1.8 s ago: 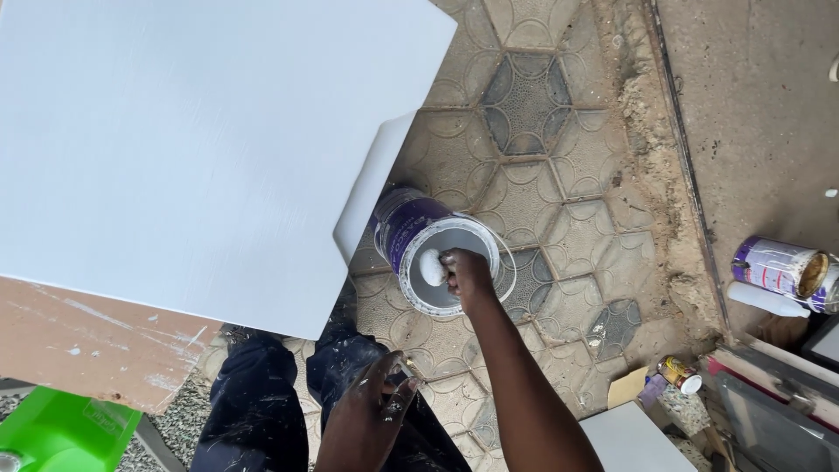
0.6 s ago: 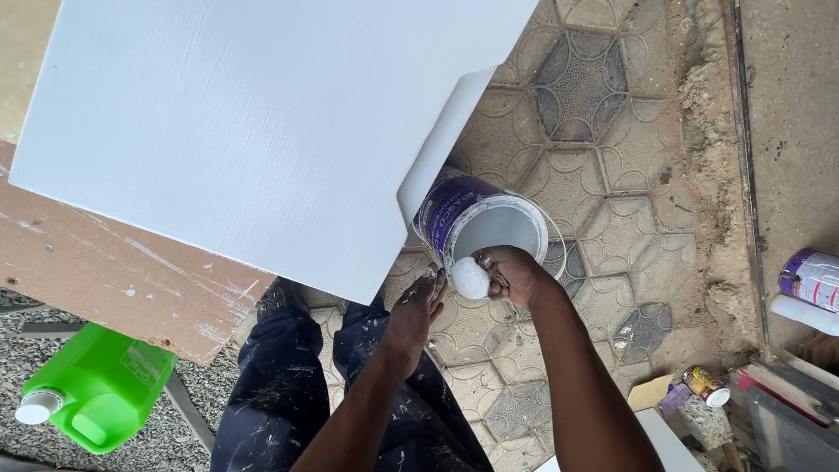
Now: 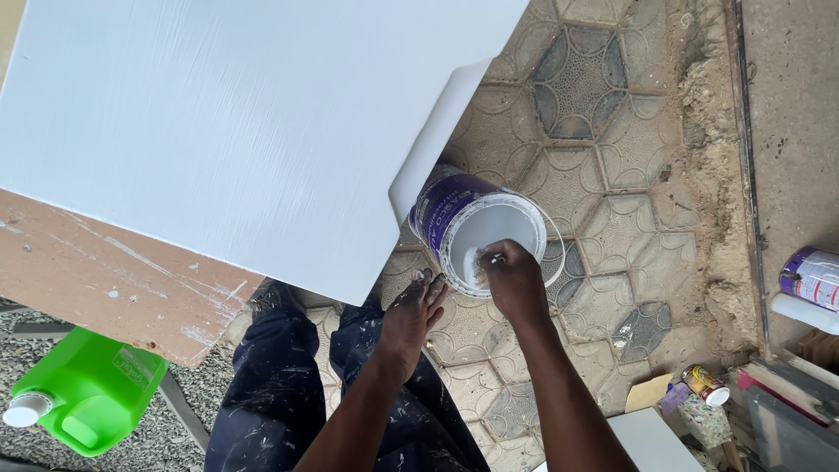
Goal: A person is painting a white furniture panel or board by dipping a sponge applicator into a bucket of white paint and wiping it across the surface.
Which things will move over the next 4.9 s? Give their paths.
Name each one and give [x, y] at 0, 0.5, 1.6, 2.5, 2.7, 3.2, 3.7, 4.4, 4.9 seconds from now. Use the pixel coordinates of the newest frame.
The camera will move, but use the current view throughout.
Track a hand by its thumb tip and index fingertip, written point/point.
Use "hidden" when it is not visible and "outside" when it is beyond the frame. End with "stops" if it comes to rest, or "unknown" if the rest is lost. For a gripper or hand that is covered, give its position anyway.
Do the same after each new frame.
paint-soaked white sponge applicator: [475, 265] hidden [473, 266] [478, 242] [479, 237] [476, 264] [493, 274] [431, 241] [326, 155]
left hand: [422, 280]/[431, 271] [418, 295]/[420, 288] [431, 278]/[438, 274] [436, 299]/[427, 280] [441, 294]/[432, 274] [448, 300]/[438, 271] [448, 313]/[454, 299] [145, 301]/[154, 337] [22, 251]/outside
right hand: [485, 261]/[482, 250] [477, 227]/[472, 228] [479, 251]/[475, 253] [475, 225]/[474, 229] [495, 231]/[491, 229] [477, 248]/[477, 252] [485, 249]/[480, 252] [455, 234]/[421, 198] [342, 136]/[336, 144]

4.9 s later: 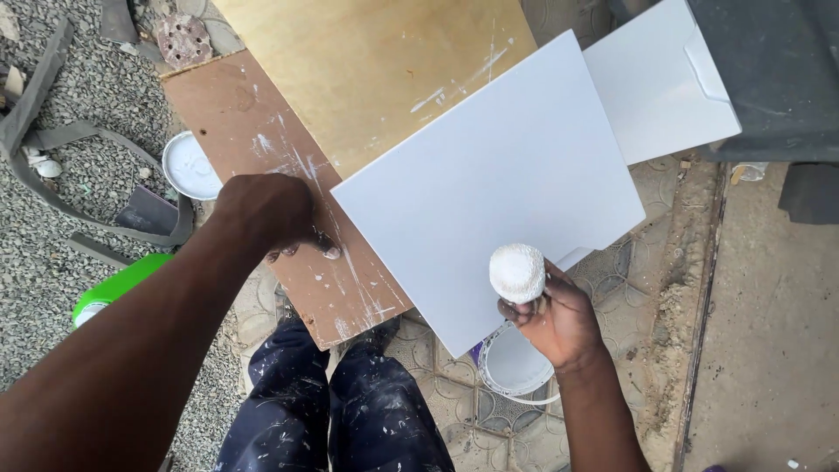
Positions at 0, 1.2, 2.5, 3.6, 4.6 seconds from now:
paint-soaked white sponge applicator: [518, 274] [435, 140] [541, 85] [598, 53] [437, 148]
left hand: [328, 245]/[298, 250] [319, 227]/[300, 226] [317, 226]/[299, 225] [309, 223]/[295, 224] [317, 229]/[297, 228]
right hand: [536, 272]/[524, 271] [432, 140]/[431, 124] [542, 77]/[544, 66] [598, 44]/[615, 36] [427, 145]/[434, 145]

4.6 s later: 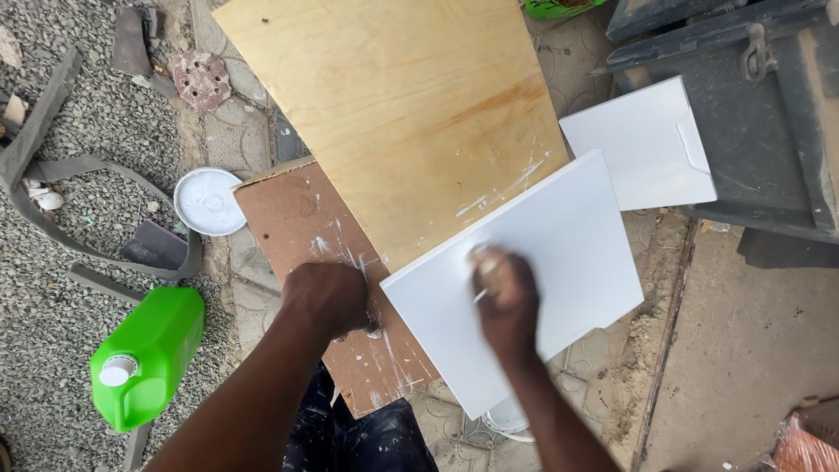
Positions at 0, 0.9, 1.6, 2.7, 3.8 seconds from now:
paint-soaked white sponge applicator: [482, 264] [457, 269] [648, 148] [633, 163] [664, 285]
left hand: [371, 328]/[352, 325] [365, 325]/[351, 325] [376, 333]/[348, 328] [380, 330]/[346, 330] [383, 339]/[339, 338]
right hand: [474, 260]/[480, 261] [448, 269]/[449, 264] [651, 148]/[666, 137] [632, 161]/[645, 147] [679, 295]/[666, 291]

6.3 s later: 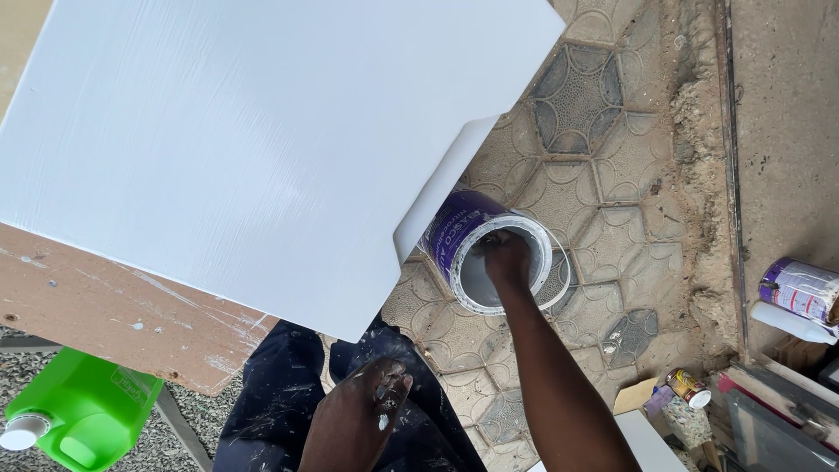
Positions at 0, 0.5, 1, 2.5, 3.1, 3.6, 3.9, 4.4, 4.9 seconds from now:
paint-soaked white sponge applicator: hidden [475, 272] [477, 273] [164, 180] outside [170, 207] outside [82, 327] outside
right hand: [482, 245]/[481, 246] [485, 264]/[479, 260] [484, 257]/[486, 262] [178, 172]/[167, 159] outside [203, 237]/[146, 206] outside [104, 343]/[71, 320] outside

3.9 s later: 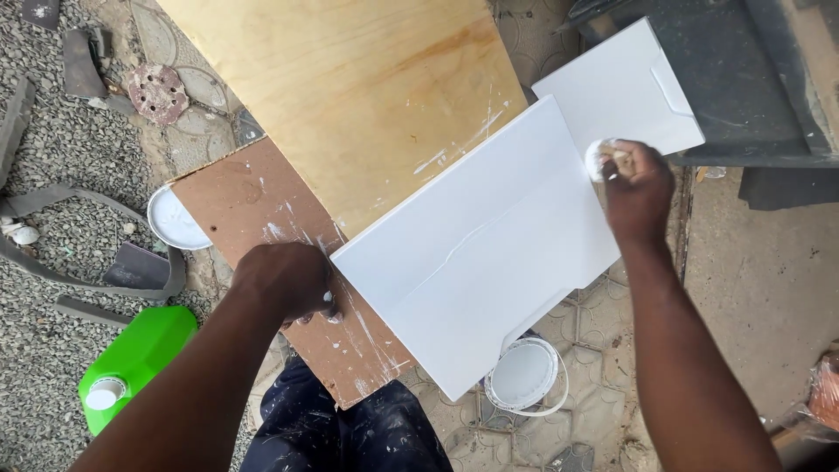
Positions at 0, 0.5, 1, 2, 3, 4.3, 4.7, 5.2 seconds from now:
paint-soaked white sponge applicator: [604, 160] [364, 350] [604, 148] [627, 144] [521, 363] hidden [509, 364] [507, 382]
left hand: [330, 307]/[322, 294] [324, 299]/[319, 294] [331, 319]/[313, 313] [335, 316]/[311, 319] [497, 468]/[489, 453] [481, 452]/[469, 436] [476, 450]/[464, 436] [473, 449]/[461, 437]
right hand: [599, 161]/[604, 154] [371, 363]/[363, 344] [599, 151]/[604, 139] [634, 144]/[646, 138] [516, 365]/[517, 357] [506, 353]/[505, 357] [520, 362]/[518, 363] [518, 373]/[519, 374]

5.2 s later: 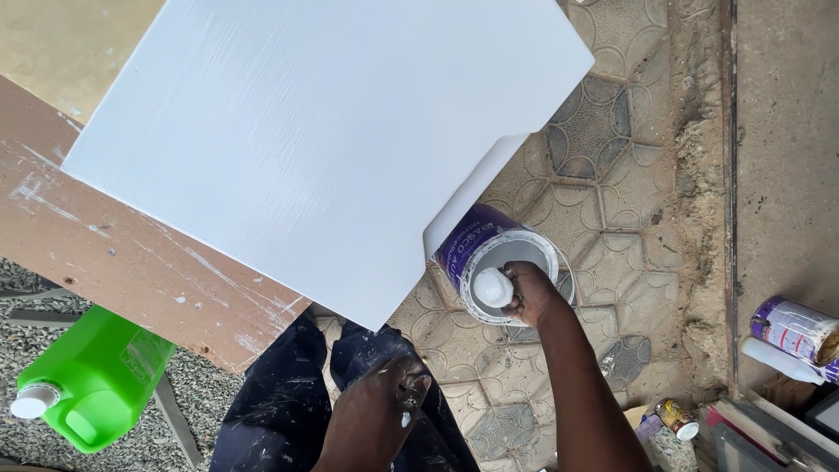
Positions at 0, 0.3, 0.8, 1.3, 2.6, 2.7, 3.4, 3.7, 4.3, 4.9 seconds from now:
paint-soaked white sponge applicator: [493, 287] [485, 287] [524, 302] [490, 287] [470, 2] [352, 140] [438, 46] [282, 253] [283, 169] outside
left hand: [427, 379]/[418, 365] [422, 378]/[413, 368] [270, 334]/[256, 364] [335, 349]/[328, 357] [200, 243]/[173, 274] [199, 242]/[167, 280] [175, 267]/[158, 277] [180, 251]/[177, 265] [176, 251]/[148, 282] [176, 259]/[154, 285]
right hand: [505, 274]/[506, 275] [496, 269]/[494, 273] [530, 273]/[507, 275] [513, 270]/[489, 257] [454, 1]/outside [350, 150]/[355, 137] [424, 48]/[440, 42] [297, 275]/[267, 242] [282, 178]/[291, 170] outside

